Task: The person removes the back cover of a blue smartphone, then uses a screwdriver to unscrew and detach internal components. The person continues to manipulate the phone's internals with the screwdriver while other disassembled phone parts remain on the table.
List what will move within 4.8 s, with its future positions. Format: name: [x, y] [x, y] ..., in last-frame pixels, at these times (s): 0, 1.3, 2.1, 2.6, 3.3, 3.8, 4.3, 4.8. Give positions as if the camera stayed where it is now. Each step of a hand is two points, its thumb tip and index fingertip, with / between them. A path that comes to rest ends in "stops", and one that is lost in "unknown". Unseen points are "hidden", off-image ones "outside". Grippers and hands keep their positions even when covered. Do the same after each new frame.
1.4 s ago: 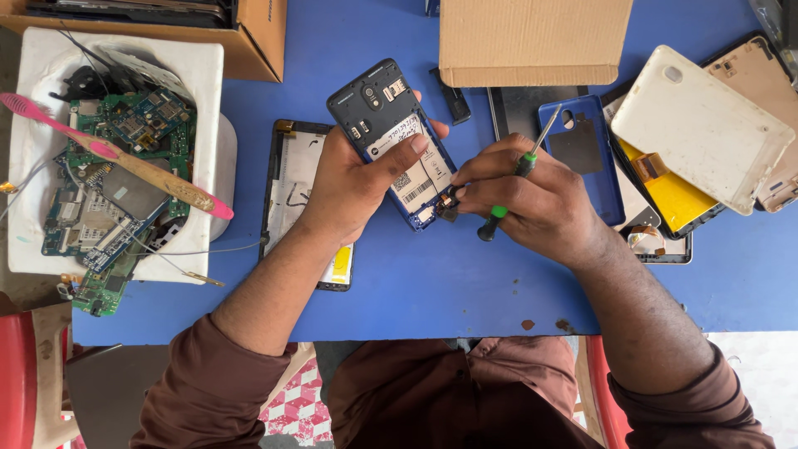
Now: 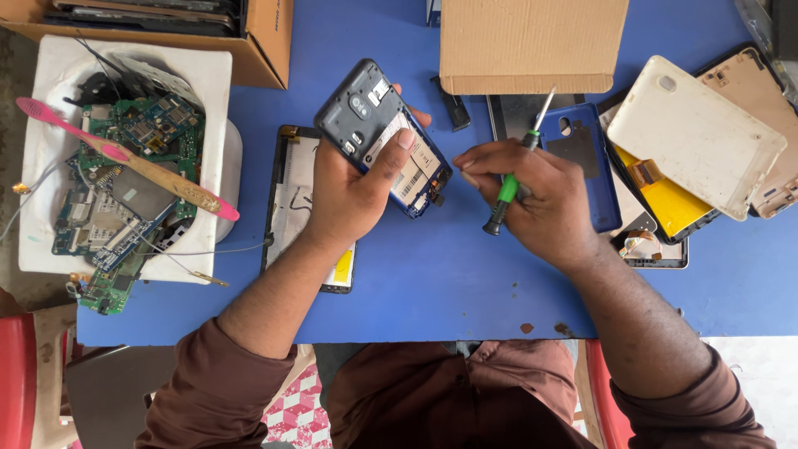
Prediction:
opened blue smartphone: [384, 138] [391, 143] [387, 140] [384, 142] [396, 150] [391, 142] [361, 125] [349, 124]
green and black screwdriver: [520, 162] [508, 158] [505, 161] [501, 177] [505, 164] stops
small black flex circuit piece: [436, 195] [438, 191] [438, 193] [443, 196] [440, 202] [442, 205] [436, 196] [438, 172]
left hand: [407, 136]/[398, 95] [425, 149]/[408, 102] [417, 141]/[398, 106] [403, 133]/[398, 104] [419, 142]/[419, 110] [411, 138]/[412, 104] [360, 102]/[367, 83] [343, 95]/[355, 78]
right hand: [467, 181]/[475, 169] [462, 178]/[465, 159] [454, 194]/[460, 171] [460, 198]/[452, 195] [452, 196]/[463, 183] [455, 198]/[462, 187] [457, 198]/[460, 180] [476, 178]/[458, 173]

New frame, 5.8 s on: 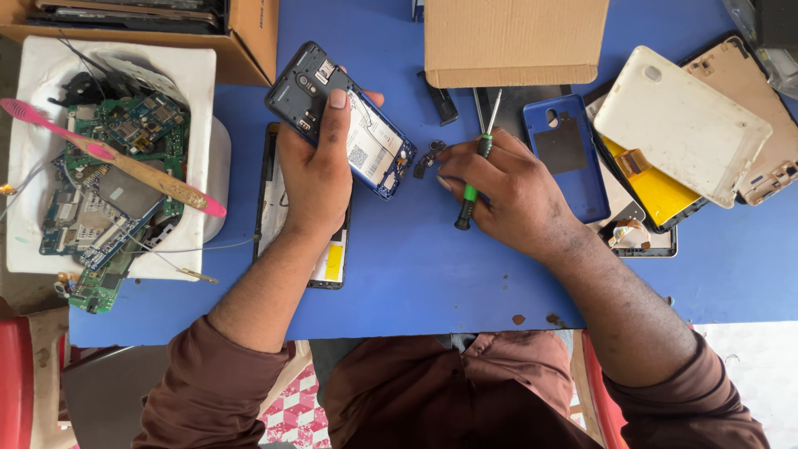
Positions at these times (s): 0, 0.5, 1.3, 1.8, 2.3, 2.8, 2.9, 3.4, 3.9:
opened blue smartphone: [343, 121] [345, 117] [377, 135] [381, 127] [432, 122] [398, 157] [396, 158] [413, 172] [427, 189]
green and black screwdriver: [481, 158] [465, 160] [481, 168] [482, 167] [558, 151] [494, 161] [494, 161] [541, 169] [538, 195]
small black flex circuit piece: [428, 158] [412, 130] stops
left hand: [337, 95]/[349, 79] [341, 87]/[352, 73] [368, 104]/[396, 89] [374, 111]/[386, 96] [433, 113]/[465, 111] [405, 160]/[433, 141] [405, 160]/[432, 138] [429, 169]/[427, 128] [434, 192]/[444, 115]
right hand: [446, 184]/[448, 172] [443, 190]/[433, 171] [436, 206]/[434, 186] [435, 206]/[450, 181] [491, 157]/[508, 146] [437, 186]/[456, 164] [443, 184]/[455, 163] [546, 174]/[518, 133] [557, 213]/[514, 148]

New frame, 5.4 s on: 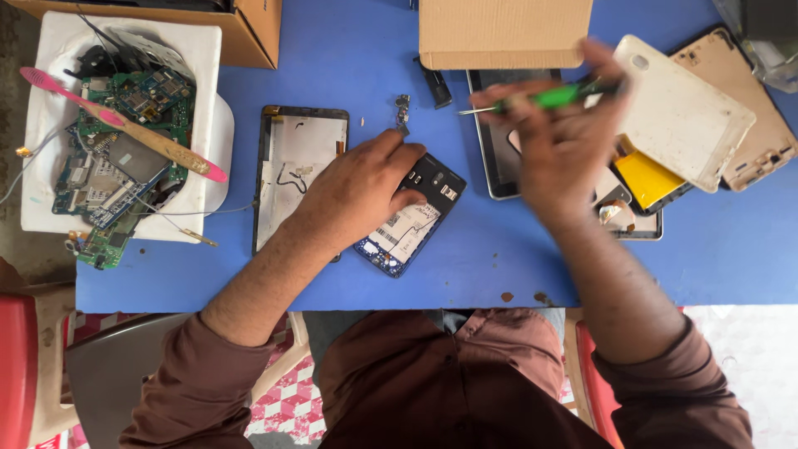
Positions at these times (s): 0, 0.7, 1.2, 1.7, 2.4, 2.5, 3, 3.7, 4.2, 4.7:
opened blue smartphone: [409, 216] [412, 215] [429, 224] stops
green and black screwdriver: [546, 99] [494, 107] [491, 129] [463, 158] [460, 172] [459, 171] [449, 170] [450, 162] stops
left hand: [421, 206]/[415, 154] [400, 186]/[392, 170] [425, 205]/[394, 179] [418, 216]/[391, 182] stops
right hand: [519, 92]/[585, 38] [477, 113]/[531, 42] [472, 147]/[524, 72] [451, 177]/[473, 110] [432, 194]/[462, 141] [432, 190]/[461, 139] [432, 191]/[440, 145] [438, 184]/[448, 130] [449, 182]/[446, 132] [438, 189]/[451, 125]

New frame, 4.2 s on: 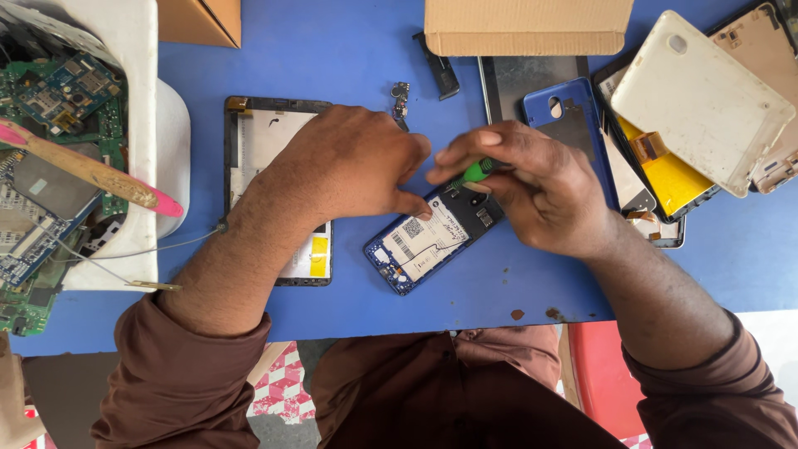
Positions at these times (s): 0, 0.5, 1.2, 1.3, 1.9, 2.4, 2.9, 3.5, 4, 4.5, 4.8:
opened blue smartphone: [431, 234] [432, 234] [435, 231] [435, 231] [423, 207] stops
green and black screwdriver: [474, 173] [476, 173] [506, 150] [502, 158] [492, 162] [489, 166] [489, 172] stops
left hand: [422, 223]/[390, 179] [424, 220]/[389, 178] [424, 218]/[389, 176] [423, 216]/[390, 175] [412, 186]/[390, 176] stops
right hand: [469, 191]/[477, 142] [455, 199]/[484, 133] [490, 166]/[543, 81] [485, 174]/[531, 88] [471, 178]/[509, 102] [466, 181]/[504, 112] [463, 188]/[500, 129] stops

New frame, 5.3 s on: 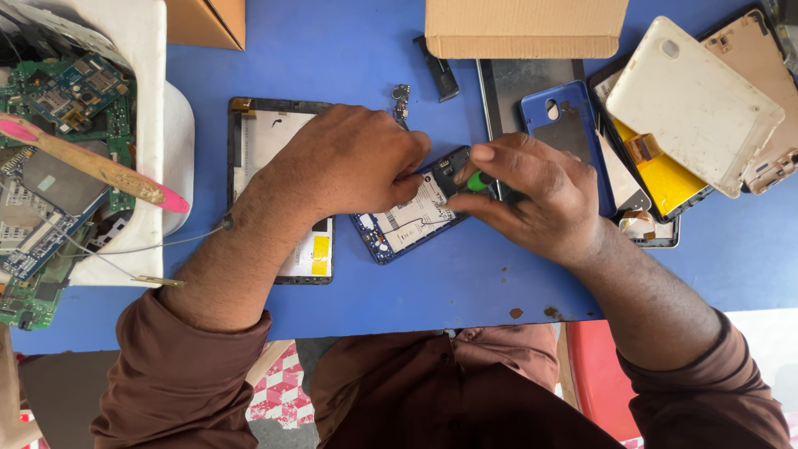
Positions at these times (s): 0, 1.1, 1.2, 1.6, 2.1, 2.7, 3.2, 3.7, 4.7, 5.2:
green and black screwdriver: [475, 182] [469, 187] [468, 186] [468, 186] [458, 197] [468, 191] [470, 176] stops
right hand: [449, 202]/[482, 150] [446, 216]/[462, 160] [454, 201]/[463, 161] [459, 198]/[464, 160] [458, 214]/[454, 183] [463, 197]/[462, 174] [469, 197]/[468, 161] [460, 209]/[477, 151] [472, 192]/[481, 137] [454, 181]/[468, 128]

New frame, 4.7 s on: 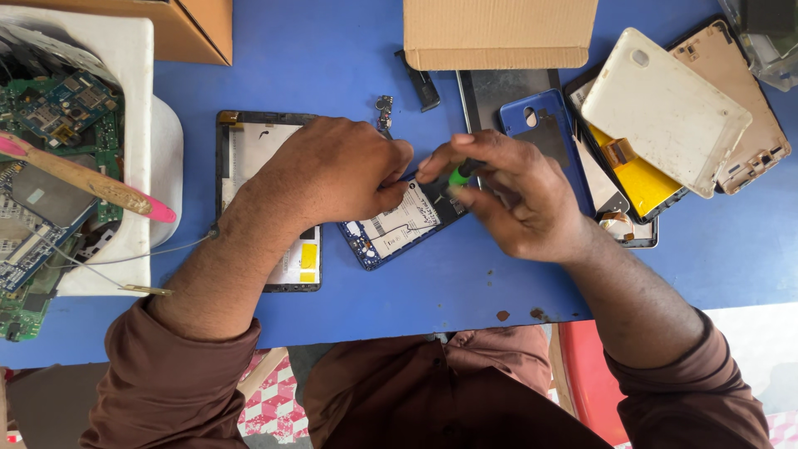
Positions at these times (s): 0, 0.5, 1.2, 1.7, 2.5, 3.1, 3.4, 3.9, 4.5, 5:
green and black screwdriver: [459, 177] [455, 177] [521, 120] [479, 158] [461, 179] [460, 179] [459, 182] [451, 186] [490, 148] [533, 117]
left hand: [399, 195]/[376, 183] [400, 194]/[377, 181] [400, 189]/[377, 178] [401, 191]/[376, 177] [401, 192]/[371, 180] [401, 192]/[371, 180] [401, 192]/[373, 179] [399, 192]/[376, 177] [401, 188]/[382, 173] [399, 164]/[393, 158]
right hand: [456, 199]/[460, 145] [438, 188]/[447, 136] [511, 128]/[578, 51] [466, 163]/[505, 95] [440, 190]/[471, 144] [436, 192]/[470, 144] [437, 197]/[469, 152] [444, 196]/[452, 156] [482, 157]/[532, 94] [524, 122]/[589, 55]

